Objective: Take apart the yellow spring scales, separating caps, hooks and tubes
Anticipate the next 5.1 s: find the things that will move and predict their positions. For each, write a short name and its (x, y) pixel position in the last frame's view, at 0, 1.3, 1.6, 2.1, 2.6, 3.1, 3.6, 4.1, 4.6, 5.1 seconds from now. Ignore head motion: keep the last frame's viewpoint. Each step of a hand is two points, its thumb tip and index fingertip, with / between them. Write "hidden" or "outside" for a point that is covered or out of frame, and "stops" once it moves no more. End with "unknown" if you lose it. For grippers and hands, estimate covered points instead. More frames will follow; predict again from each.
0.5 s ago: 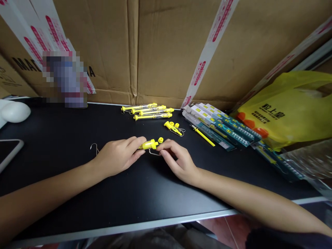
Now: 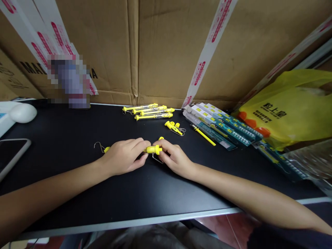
bent metal wire handle: (157, 158) (157, 160) (156, 158) (156, 159) (160, 151) (164, 133) (160, 131) stops
left hand: (146, 154)/(148, 149) (153, 156)/(147, 151) (152, 155)/(147, 150) (150, 157)/(144, 153) (146, 158)/(145, 151) (141, 149)/(147, 143) (142, 149)/(147, 143) (144, 150)/(147, 143) stops
right hand: (158, 152)/(152, 151) (155, 150)/(154, 155) (154, 148)/(155, 155) (152, 149)/(154, 156) (158, 145)/(156, 150) (168, 132)/(164, 124) (169, 134)/(166, 124) (162, 149)/(160, 149) (156, 154)/(155, 147) (156, 153)/(155, 144)

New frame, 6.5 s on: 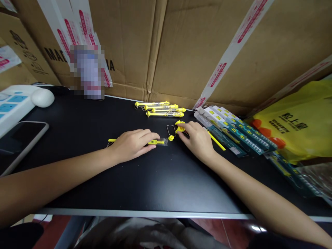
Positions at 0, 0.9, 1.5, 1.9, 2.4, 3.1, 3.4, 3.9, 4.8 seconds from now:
yellow spring scale rod with spring and hook: (138, 141) (139, 142) (142, 142) (143, 141) (150, 139) (152, 144) (151, 141) (151, 137) (157, 129)
clear plastic scale tube: (145, 141) (147, 142) (149, 143) (150, 141) (152, 139) (155, 145) (155, 141) (154, 137) (159, 131)
left hand: (154, 146)/(158, 139) (154, 146)/(158, 140) (154, 148)/(160, 141) (152, 145)/(159, 139) (139, 117)/(142, 121) (154, 150)/(155, 144) (154, 146)/(152, 141) (129, 133)/(127, 132) (134, 122)/(140, 120)
right hand: (180, 132)/(178, 126) (172, 147)/(169, 142) (168, 148)/(170, 145) (171, 142)/(170, 143) (175, 139)/(173, 137) (177, 140)/(172, 140) (169, 148)/(169, 141) (172, 143)/(172, 137) (174, 140)/(177, 136)

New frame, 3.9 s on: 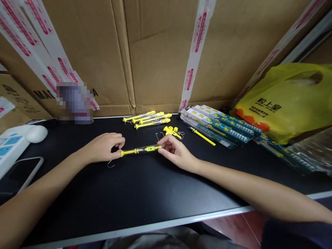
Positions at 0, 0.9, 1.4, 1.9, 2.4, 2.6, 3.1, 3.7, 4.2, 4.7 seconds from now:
yellow spring scale rod with spring and hook: (140, 150) (144, 141) (142, 146) (140, 145) (140, 145) (140, 145) (139, 145) (139, 143) (139, 143) (139, 140)
clear plastic scale tube: (143, 149) (146, 142) (144, 146) (143, 145) (143, 146) (143, 145) (142, 146) (141, 143) (142, 143) (142, 140)
left hand: (120, 151)/(118, 150) (123, 139)/(128, 135) (130, 137)/(124, 148) (122, 133)/(120, 146) (121, 133)/(119, 146) (121, 134)/(119, 146) (121, 134)/(119, 146) (120, 133)/(119, 145) stops
right hand: (160, 151)/(159, 146) (160, 148)/(163, 144) (159, 155)/(169, 148) (160, 154)/(163, 151) (160, 155)/(163, 153) (160, 155)/(163, 152) (161, 154)/(165, 151) (161, 149)/(163, 146) (160, 148)/(164, 145) (166, 138)/(168, 137)

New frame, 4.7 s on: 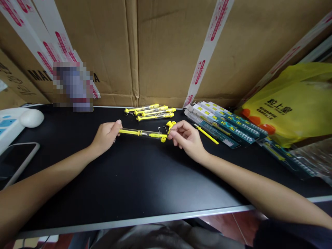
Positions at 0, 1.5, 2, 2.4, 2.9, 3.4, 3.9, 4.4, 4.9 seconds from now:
yellow spring scale rod with spring and hook: (141, 133) (143, 139) (142, 139) (143, 141) (150, 136) (154, 137) stops
clear plastic scale tube: (144, 133) (144, 139) (144, 140) (144, 141) (151, 136) (156, 137) stops
left hand: (120, 121)/(119, 135) (125, 125)/(122, 138) (124, 125)/(121, 138) (125, 125)/(121, 138) (131, 132)/(126, 140) (136, 144)/(143, 136) (136, 144)/(140, 139) (137, 145)/(142, 138) (139, 143)/(143, 138)
right hand: (171, 132)/(173, 132) (180, 130)/(179, 131) (188, 121)/(183, 121) (161, 154)/(163, 148) (167, 141)/(167, 138) (173, 135)/(174, 134) (174, 134)/(174, 135) (175, 138)/(174, 135) (176, 133)/(175, 134)

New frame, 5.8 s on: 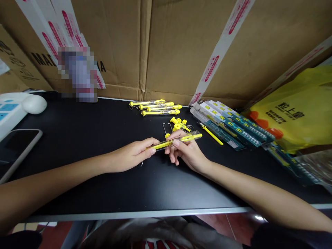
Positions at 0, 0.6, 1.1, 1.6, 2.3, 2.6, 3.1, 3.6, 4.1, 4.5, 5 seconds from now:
yellow spring scale rod with spring and hook: (171, 142) (171, 141) (172, 149) (171, 143) (170, 143) (168, 139) (164, 136) (159, 135) (153, 138) stops
clear plastic scale tube: (175, 142) (177, 139) (178, 148) (179, 141) (178, 139) (182, 134) (202, 114) (194, 123) (184, 148) (211, 137) (199, 126)
left hand: (158, 150)/(161, 152) (153, 151)/(157, 154) (149, 152)/(152, 159) (154, 149)/(161, 152) (154, 151)/(165, 142) (154, 147)/(162, 142) (153, 142)/(154, 147) (152, 139)/(152, 145) (153, 141)/(148, 150) (152, 139)/(149, 148) (152, 139)/(150, 147)
right hand: (173, 141)/(170, 140) (177, 138)/(174, 137) (170, 152)/(166, 147) (173, 142)/(170, 140) (177, 136)/(173, 138) (178, 134)/(175, 133) (204, 110)/(193, 116) (193, 115)/(188, 119) (174, 142)/(168, 133) (203, 131)/(208, 127) (198, 128)/(203, 125)

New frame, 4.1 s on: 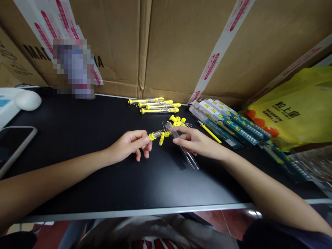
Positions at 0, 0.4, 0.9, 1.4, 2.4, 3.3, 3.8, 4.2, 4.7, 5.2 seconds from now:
yellow spring scale rod with spring and hook: (152, 136) (152, 134) (151, 134) (156, 144) (157, 146) (166, 134) (154, 149) stops
clear plastic scale tube: (183, 146) (210, 136) (198, 124) (211, 134) stops
left hand: (152, 139)/(147, 148) (151, 137)/(148, 146) (152, 137)/(149, 146) (156, 146)/(152, 153) (154, 150)/(155, 149) (143, 135)/(146, 131) (154, 155)/(160, 144) (150, 152)/(157, 147) (154, 151)/(156, 148) (154, 153)/(156, 151)
right hand: (174, 140)/(167, 131) (202, 129)/(207, 125) (196, 127)/(202, 124) (164, 151)/(160, 151) (170, 141)/(166, 146) (179, 132)/(184, 140) (168, 149)/(171, 154) (166, 153)/(166, 154) (166, 151)/(166, 159) (165, 153)/(164, 162)

